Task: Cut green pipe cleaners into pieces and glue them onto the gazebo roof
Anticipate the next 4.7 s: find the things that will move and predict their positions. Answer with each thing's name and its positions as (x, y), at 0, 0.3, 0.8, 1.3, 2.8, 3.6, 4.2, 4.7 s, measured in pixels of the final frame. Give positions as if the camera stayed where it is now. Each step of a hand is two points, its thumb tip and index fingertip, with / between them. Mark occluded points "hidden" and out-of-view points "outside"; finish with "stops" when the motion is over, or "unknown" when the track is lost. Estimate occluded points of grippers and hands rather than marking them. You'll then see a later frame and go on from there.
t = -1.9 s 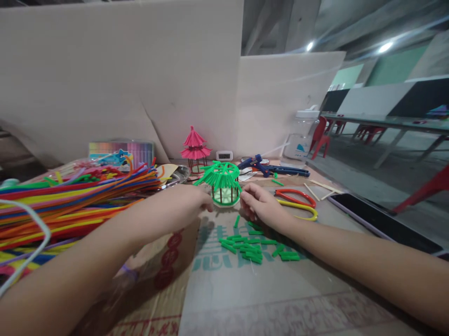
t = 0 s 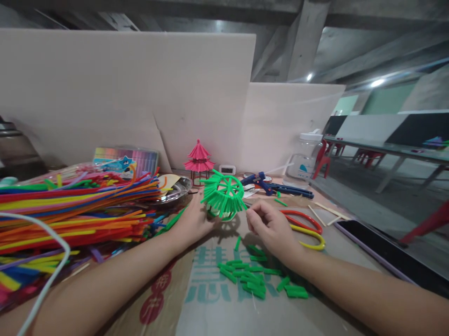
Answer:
right hand: (247, 211)/(250, 222) (246, 212)/(250, 222) (245, 212)/(249, 222) (245, 211)/(249, 222) (244, 223)/(239, 205) (245, 223)/(239, 209) (245, 222)/(241, 204) (246, 219)/(241, 211)

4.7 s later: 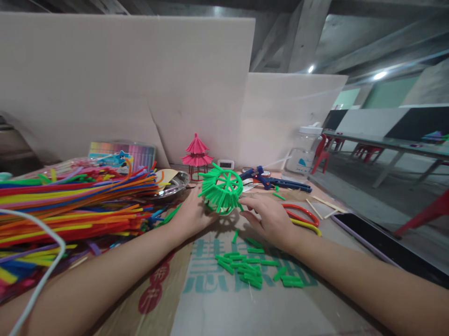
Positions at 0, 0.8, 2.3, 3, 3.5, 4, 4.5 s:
left hand: (223, 210)/(228, 191) (223, 210)/(228, 191) (221, 207)/(222, 189) (224, 210)/(226, 190) (224, 211)/(224, 188) (216, 207)/(215, 197) (219, 207)/(217, 196)
right hand: (244, 212)/(239, 204) (244, 211)/(238, 201) (248, 207)/(246, 211) (245, 209)/(243, 204) (246, 210)/(242, 210) (242, 213)/(248, 218) (244, 211)/(238, 213)

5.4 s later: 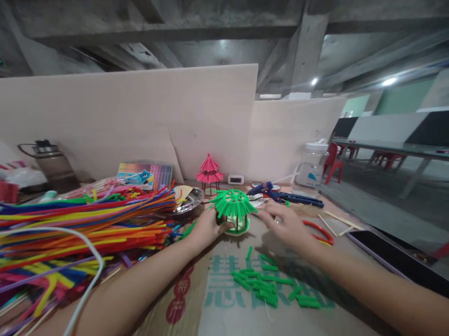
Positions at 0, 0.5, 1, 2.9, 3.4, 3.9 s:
blue hot glue gun: (264, 189) (264, 189) (264, 189) (284, 224) (285, 234) (284, 234)
left hand: (235, 223)/(232, 212) (236, 220)/(231, 216) (230, 218)/(233, 212) (219, 222)/(225, 211) (221, 215)/(225, 204) (222, 216)/(227, 206)

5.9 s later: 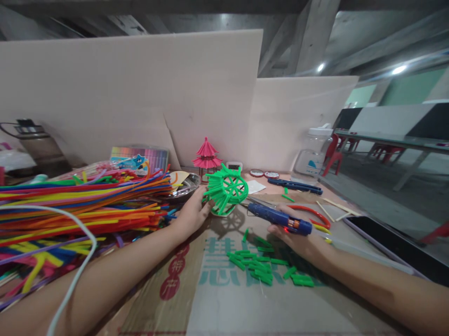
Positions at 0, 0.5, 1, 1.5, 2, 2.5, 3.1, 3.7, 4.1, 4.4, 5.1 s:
blue hot glue gun: (277, 217) (280, 218) (281, 218) (281, 218) (277, 217) (280, 217) (282, 218) (281, 217) (279, 217) (278, 217) (267, 172)
left hand: (216, 201)/(220, 188) (216, 201)/(220, 189) (217, 201)/(221, 189) (218, 201)/(222, 188) (216, 202)/(220, 187) (217, 201)/(220, 188) (217, 202)/(221, 187) (217, 202)/(221, 188) (216, 202)/(220, 190) (217, 202)/(220, 196) (218, 205)/(219, 199)
right hand: (266, 225)/(278, 227) (269, 225)/(276, 222) (267, 224)/(276, 217) (267, 225)/(276, 220) (266, 226)/(273, 220) (268, 225)/(274, 222) (267, 224)/(275, 214) (269, 224)/(274, 216) (268, 224)/(275, 217) (266, 223)/(272, 216) (263, 179)/(263, 184)

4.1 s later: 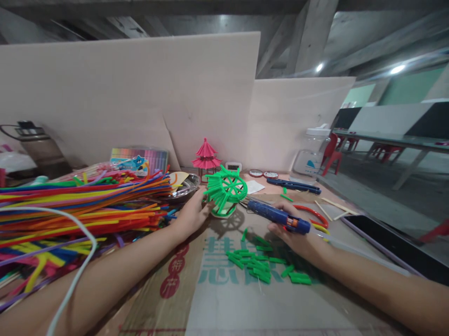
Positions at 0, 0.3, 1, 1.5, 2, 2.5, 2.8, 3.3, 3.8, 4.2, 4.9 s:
blue hot glue gun: (276, 217) (275, 217) (266, 172) (262, 175) stops
short green pipe cleaner piece: hidden hidden hidden hidden (257, 238) (252, 216) (248, 201) (251, 204) (249, 204) stops
left hand: (215, 202)/(219, 190) (216, 202)/(219, 196) (217, 205)/(218, 199) (218, 206)/(219, 201) (218, 207)/(218, 203) (220, 207)/(219, 204) (220, 208)/(219, 203) (217, 208)/(222, 198) stops
right hand: (266, 224)/(273, 217) (264, 223)/(270, 215) (261, 179)/(262, 184) (264, 185)/(267, 184) (264, 235)/(265, 237) (256, 214)/(259, 211) (247, 204)/(251, 205) (252, 211)/(253, 222) (251, 212)/(254, 225) (248, 211)/(253, 225) (249, 207)/(252, 224)

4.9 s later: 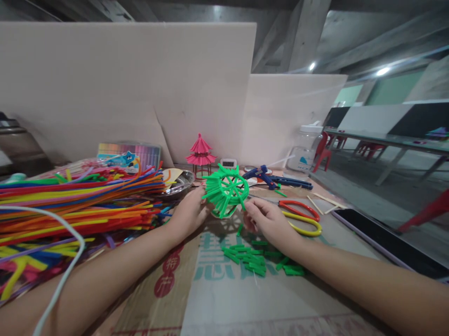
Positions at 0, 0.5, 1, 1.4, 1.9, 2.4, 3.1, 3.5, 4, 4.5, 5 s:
blue hot glue gun: (259, 174) (259, 174) (259, 174) (259, 174) (259, 174) (259, 174) (259, 173) (259, 172) (278, 194) (263, 209) (262, 210)

